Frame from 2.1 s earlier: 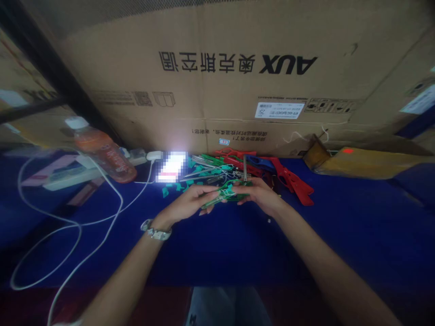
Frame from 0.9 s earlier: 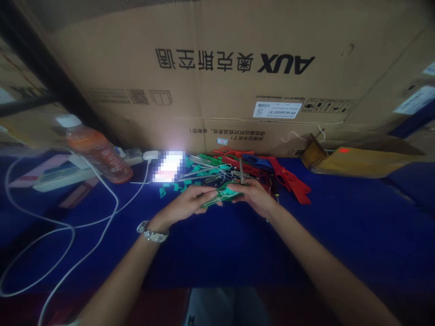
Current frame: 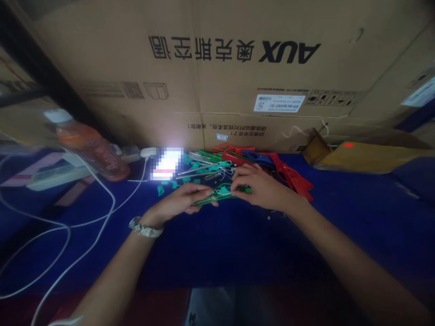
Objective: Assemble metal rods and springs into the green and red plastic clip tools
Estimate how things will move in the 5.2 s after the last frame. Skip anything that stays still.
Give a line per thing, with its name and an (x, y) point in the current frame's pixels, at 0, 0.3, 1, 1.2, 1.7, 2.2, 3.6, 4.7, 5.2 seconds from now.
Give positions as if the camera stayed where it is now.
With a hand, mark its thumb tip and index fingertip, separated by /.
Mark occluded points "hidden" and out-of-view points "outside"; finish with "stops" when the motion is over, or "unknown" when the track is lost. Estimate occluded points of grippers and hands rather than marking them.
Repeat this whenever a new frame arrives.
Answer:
left hand: (215, 191)/(218, 204) (215, 191)/(218, 205) (217, 192)/(223, 190) (216, 190)/(220, 187) (222, 187)/(222, 191) (222, 200)/(227, 187) (223, 173)/(219, 185) (215, 180)/(219, 192) (216, 174)/(222, 182)
right hand: (233, 193)/(233, 195) (234, 192)/(235, 199) (235, 192)/(234, 194) (230, 189)/(229, 189) (228, 184)/(225, 189) (232, 181)/(230, 186) (226, 196)/(213, 173) (215, 172)/(222, 179) (221, 188)/(223, 183)

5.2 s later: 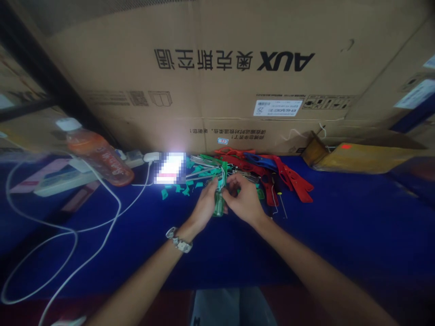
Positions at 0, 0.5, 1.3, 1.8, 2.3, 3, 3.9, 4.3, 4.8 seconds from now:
left hand: (219, 177)/(224, 184) (221, 181)/(216, 186) (221, 185)/(219, 187) (208, 178)/(204, 181) (213, 187)/(215, 189) (216, 194)/(220, 193) (214, 197)/(219, 195) stops
right hand: (224, 190)/(225, 185) (229, 192)/(227, 184) (228, 192)/(222, 186) (230, 190)/(224, 186) (232, 193)/(223, 189) (232, 196)/(225, 192) stops

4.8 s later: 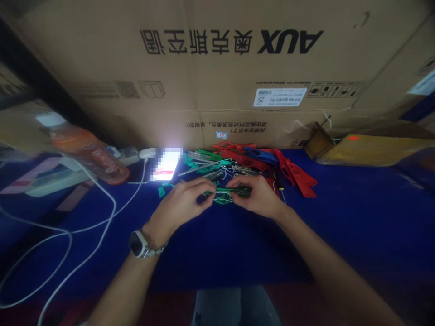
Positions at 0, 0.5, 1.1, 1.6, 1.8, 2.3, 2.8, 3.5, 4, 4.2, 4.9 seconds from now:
left hand: (211, 194)/(217, 193) (214, 194)/(219, 191) (215, 189)/(216, 184) (217, 192)/(221, 186) (216, 192)/(220, 187) (215, 188)/(222, 186) (217, 189)/(221, 187) (215, 193)/(217, 191) (217, 185)/(217, 188) (216, 186)/(215, 186) (212, 191)/(217, 191)

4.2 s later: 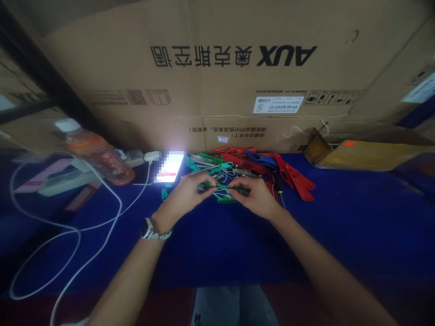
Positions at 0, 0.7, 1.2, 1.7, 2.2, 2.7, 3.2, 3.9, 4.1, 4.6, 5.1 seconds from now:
left hand: (218, 188)/(217, 188) (214, 193)/(219, 192) (216, 189)/(217, 191) (223, 188)/(227, 186) (222, 188)/(228, 186) (224, 188)/(232, 187) (212, 193)/(221, 191) (209, 190)/(211, 185) (207, 190)/(210, 188) (208, 190)/(209, 187) (207, 192)/(207, 193)
right hand: (229, 190)/(227, 190) (228, 194)/(227, 193) (229, 192)/(228, 193) (231, 190)/(231, 192) (229, 190)/(230, 192) (228, 191)/(232, 198) (229, 193)/(232, 200) (231, 190)/(232, 196) (231, 191)/(231, 196) (233, 190)/(232, 194) (233, 191)/(230, 192)

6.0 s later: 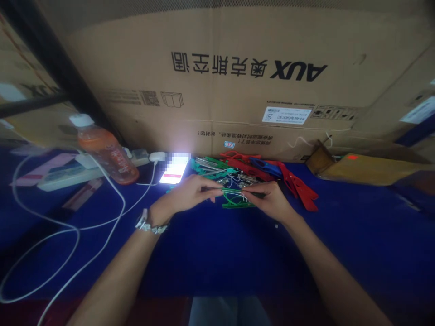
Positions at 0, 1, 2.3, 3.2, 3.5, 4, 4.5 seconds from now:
left hand: (224, 193)/(225, 194) (221, 192)/(224, 194) (224, 190)/(225, 187) (219, 195)/(223, 190) (218, 194)/(217, 195) (219, 194)/(215, 191) (217, 198)/(220, 196)

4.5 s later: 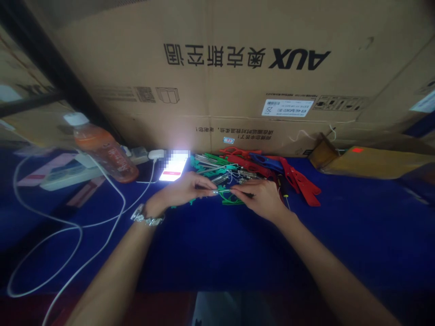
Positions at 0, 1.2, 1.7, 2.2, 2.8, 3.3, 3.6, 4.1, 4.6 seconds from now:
left hand: (216, 195)/(218, 193) (216, 195)/(217, 193) (217, 195)/(218, 194) (223, 193)/(225, 192) (228, 189)/(229, 193) (229, 190)/(231, 187) (228, 189)/(230, 186) (227, 189)/(230, 188) (220, 190)/(226, 181)

